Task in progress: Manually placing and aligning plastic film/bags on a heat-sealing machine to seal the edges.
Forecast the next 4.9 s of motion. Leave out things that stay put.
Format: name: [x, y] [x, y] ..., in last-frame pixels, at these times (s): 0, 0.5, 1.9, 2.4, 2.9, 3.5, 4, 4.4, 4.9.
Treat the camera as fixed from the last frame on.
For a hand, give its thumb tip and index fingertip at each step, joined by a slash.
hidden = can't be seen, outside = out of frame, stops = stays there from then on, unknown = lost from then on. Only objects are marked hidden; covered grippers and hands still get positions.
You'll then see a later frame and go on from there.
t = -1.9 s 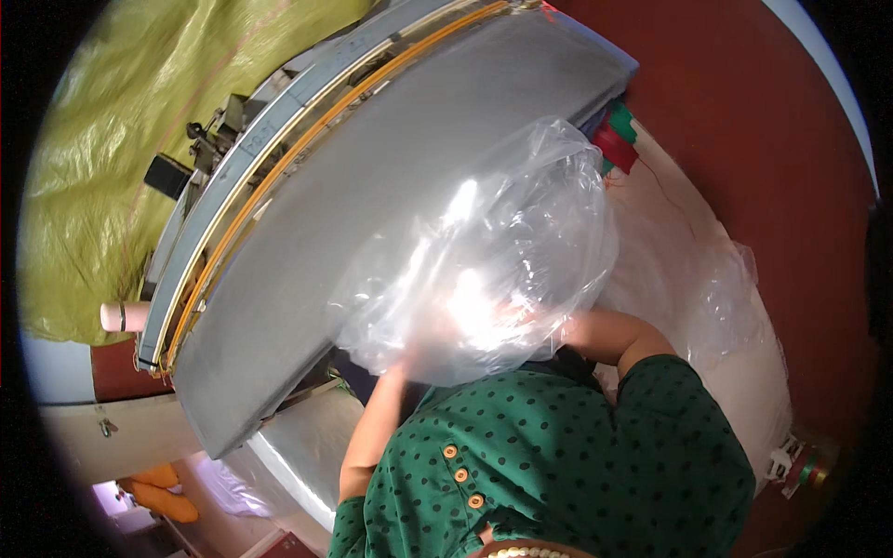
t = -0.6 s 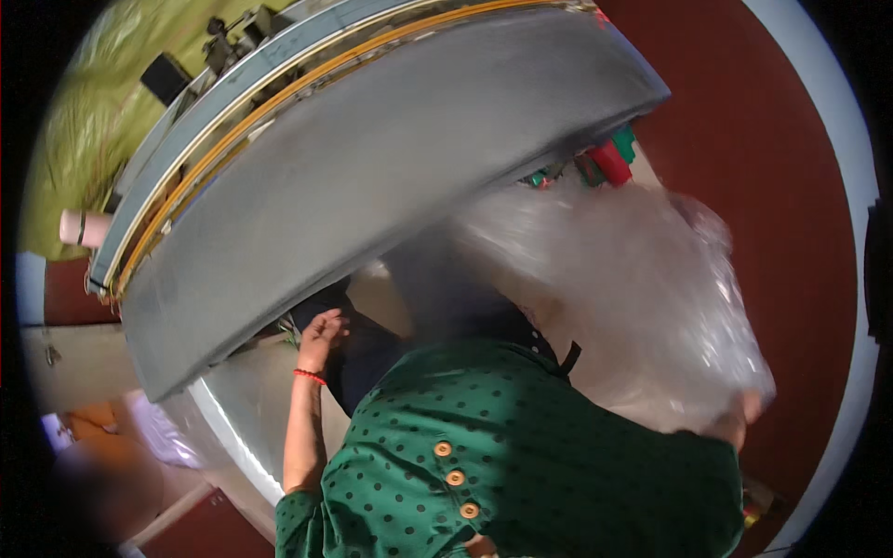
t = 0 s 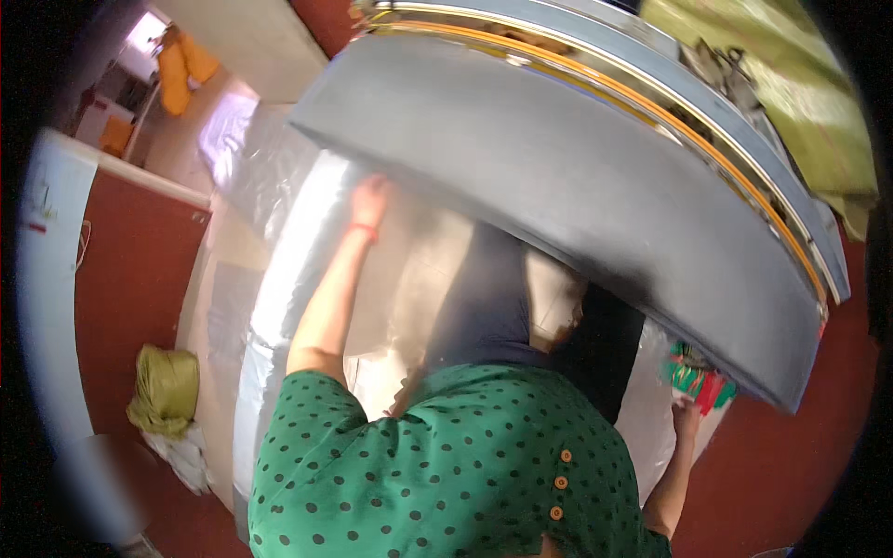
large clear plastic film sheet: [314, 258] [323, 244] [522, 316] [568, 209] [655, 233] [551, 203] [434, 235] [433, 237] [474, 243]
left hand: [383, 185]/[381, 179] [317, 239]/[318, 239] [490, 289]/[494, 276] [383, 30]/[369, 30] [380, 66]/[369, 54] [331, 106]/[325, 80] [278, 349]/[271, 353] [245, 384]/[248, 379] [459, 127]/[479, 99]
right hand: [674, 406]/[683, 399] [592, 317]/[594, 297] [798, 448]/[802, 442] [789, 344]/[787, 348] [802, 307]/[813, 296] [776, 296]/[791, 288] [780, 223]/[794, 206] [779, 228]/[792, 211] [520, 193]/[518, 98]

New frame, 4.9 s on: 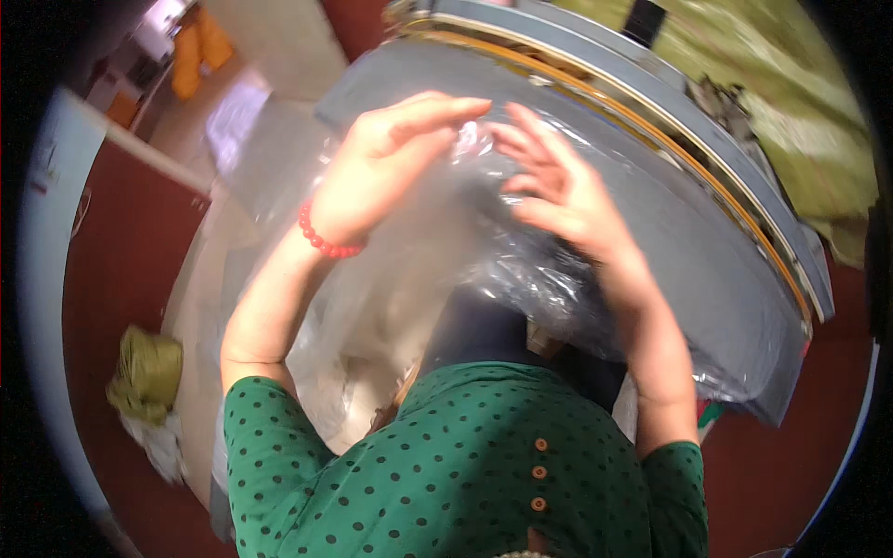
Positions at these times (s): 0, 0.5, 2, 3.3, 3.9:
large clear plastic film sheet: [467, 251] [615, 235] [665, 311] [531, 249] [552, 269]
left hand: [459, 135]/[480, 108] outside [546, 109]/[545, 115] [398, 113]/[401, 92] [440, 102]/[440, 91]
right hand: [514, 205]/[518, 111] [768, 353]/[768, 351] [776, 337]/[779, 344] [791, 398]/[792, 404] [799, 445]/[797, 442]

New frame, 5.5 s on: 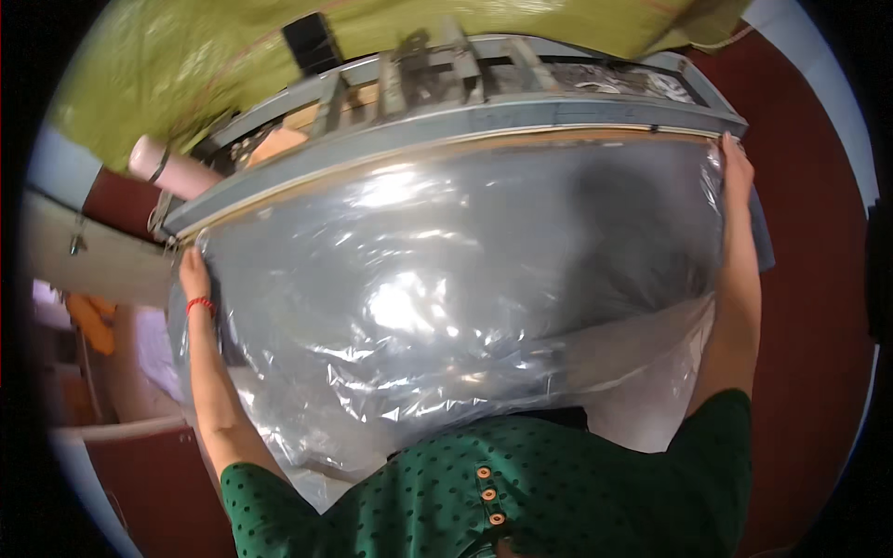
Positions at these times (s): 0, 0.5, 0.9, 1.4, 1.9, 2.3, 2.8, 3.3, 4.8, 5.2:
large clear plastic film sheet: [453, 286] [394, 339] [350, 363] [406, 348] [375, 333] [397, 328] [411, 324] [473, 284] [380, 329] [432, 333]
left hand: [191, 249]/[193, 252] [239, 265]/[246, 274] [238, 294]/[234, 294] [336, 344]/[342, 341] [129, 309]/[103, 298] [223, 338]/[206, 317] [269, 267]/[266, 254] [214, 232]/[220, 235] [222, 321]/[207, 311] [330, 338]/[300, 298]
right hand: [729, 141]/[725, 141] [650, 129]/[652, 100] [352, 263]/[365, 265] [585, 200]/[583, 199] [756, 222]/[753, 227] [754, 226]/[751, 229] [791, 245]/[787, 240] [737, 164]/[732, 165] [572, 183]/[575, 185] [734, 232]/[734, 238]

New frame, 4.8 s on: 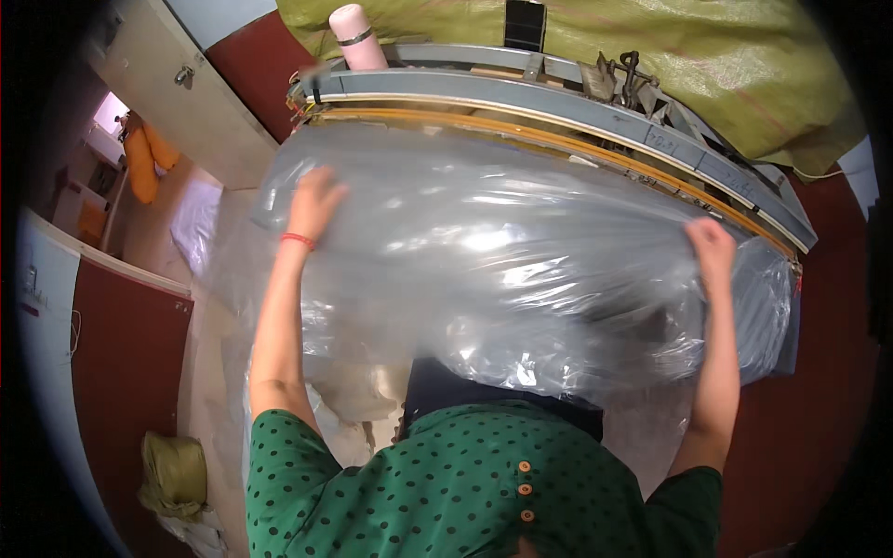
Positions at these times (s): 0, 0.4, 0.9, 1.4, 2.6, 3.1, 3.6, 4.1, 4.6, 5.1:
large clear plastic film sheet: [502, 265] [530, 297] [544, 298] [567, 272] [592, 307] [562, 311] [541, 316] [535, 308] [522, 304] [522, 286]
left hand: [339, 189]/[328, 173] [454, 249]/[446, 202] [452, 169]/[447, 163] [397, 111]/[399, 118] [569, 188]/[564, 189] [574, 229]/[576, 218] [556, 229]/[566, 220] [582, 270]/[586, 250] [302, 252]/[310, 248] [338, 201]/[335, 172]
right hand: [690, 228]/[690, 231] [779, 337]/[776, 343] [791, 349]/[788, 349] [769, 239]/[765, 243] [814, 360]/[821, 359] [609, 241]/[602, 238] [593, 240]/[583, 242] [604, 218]/[595, 211] [786, 300]/[782, 302] [795, 336]/[795, 341]

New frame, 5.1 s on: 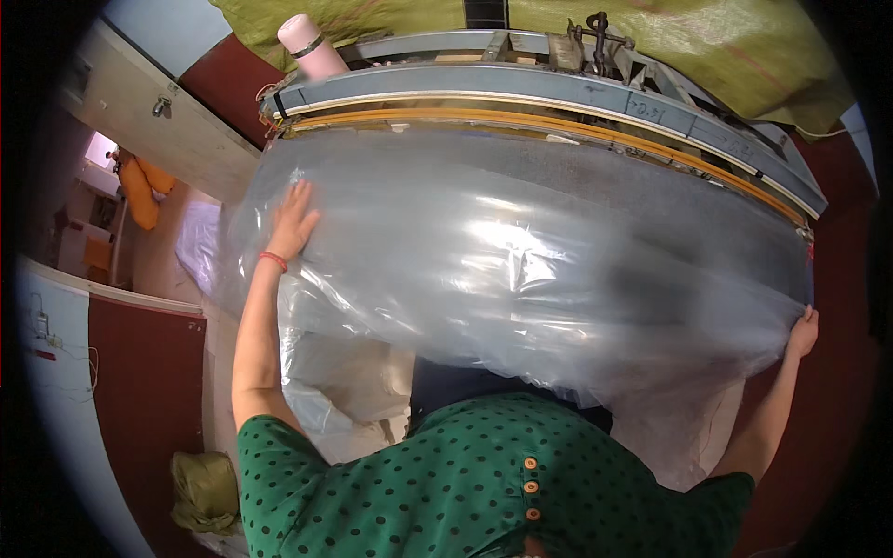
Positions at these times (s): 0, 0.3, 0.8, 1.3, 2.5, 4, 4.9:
large clear plastic film sheet: [509, 279] [514, 283] [524, 279] [581, 264] [530, 249] [583, 310] [605, 330]
left hand: [317, 214]/[311, 186] [394, 221]/[398, 183] [410, 159]/[404, 148] [357, 125]/[361, 126] [315, 139]/[312, 138] [526, 251]/[533, 184] [574, 160]/[556, 150]
right hand: [810, 304]/[809, 309] [811, 310]/[812, 314] [827, 336]/[821, 331] [825, 279]/[823, 278] [730, 147]/[739, 142] [748, 429]/[748, 438] [734, 460]/[732, 467]

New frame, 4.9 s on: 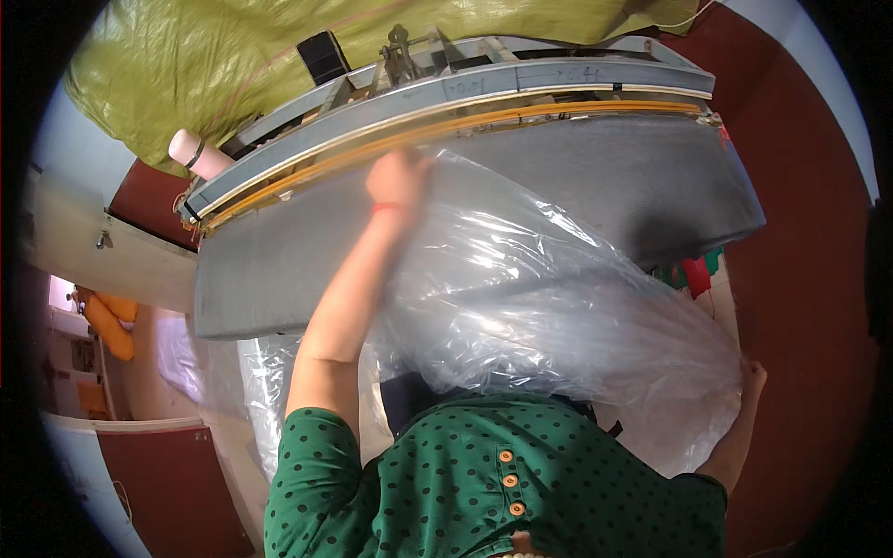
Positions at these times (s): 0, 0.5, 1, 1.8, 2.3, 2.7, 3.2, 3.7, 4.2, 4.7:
large clear plastic film sheet: [537, 300] [526, 277] [467, 240] [458, 249] [446, 254] [411, 257] [393, 270] [417, 246] [429, 241] [407, 252]
left hand: [432, 162]/[414, 161] [372, 151]/[374, 155] [240, 206]/[242, 212] [255, 252]/[250, 252] [266, 237]/[259, 235] [246, 189]/[251, 191] [192, 249]/[195, 245] [240, 208]/[244, 209] [244, 205]/[240, 214] [251, 248]/[240, 249]
right hand: [745, 362]/[746, 369] [777, 282]/[773, 289] [665, 102]/[667, 108] [679, 111]/[676, 114] [730, 225]/[729, 226] [586, 181]/[589, 159] [560, 164]/[565, 166] [546, 110]/[554, 115] [552, 110]/[563, 121] [541, 115]/[549, 123]

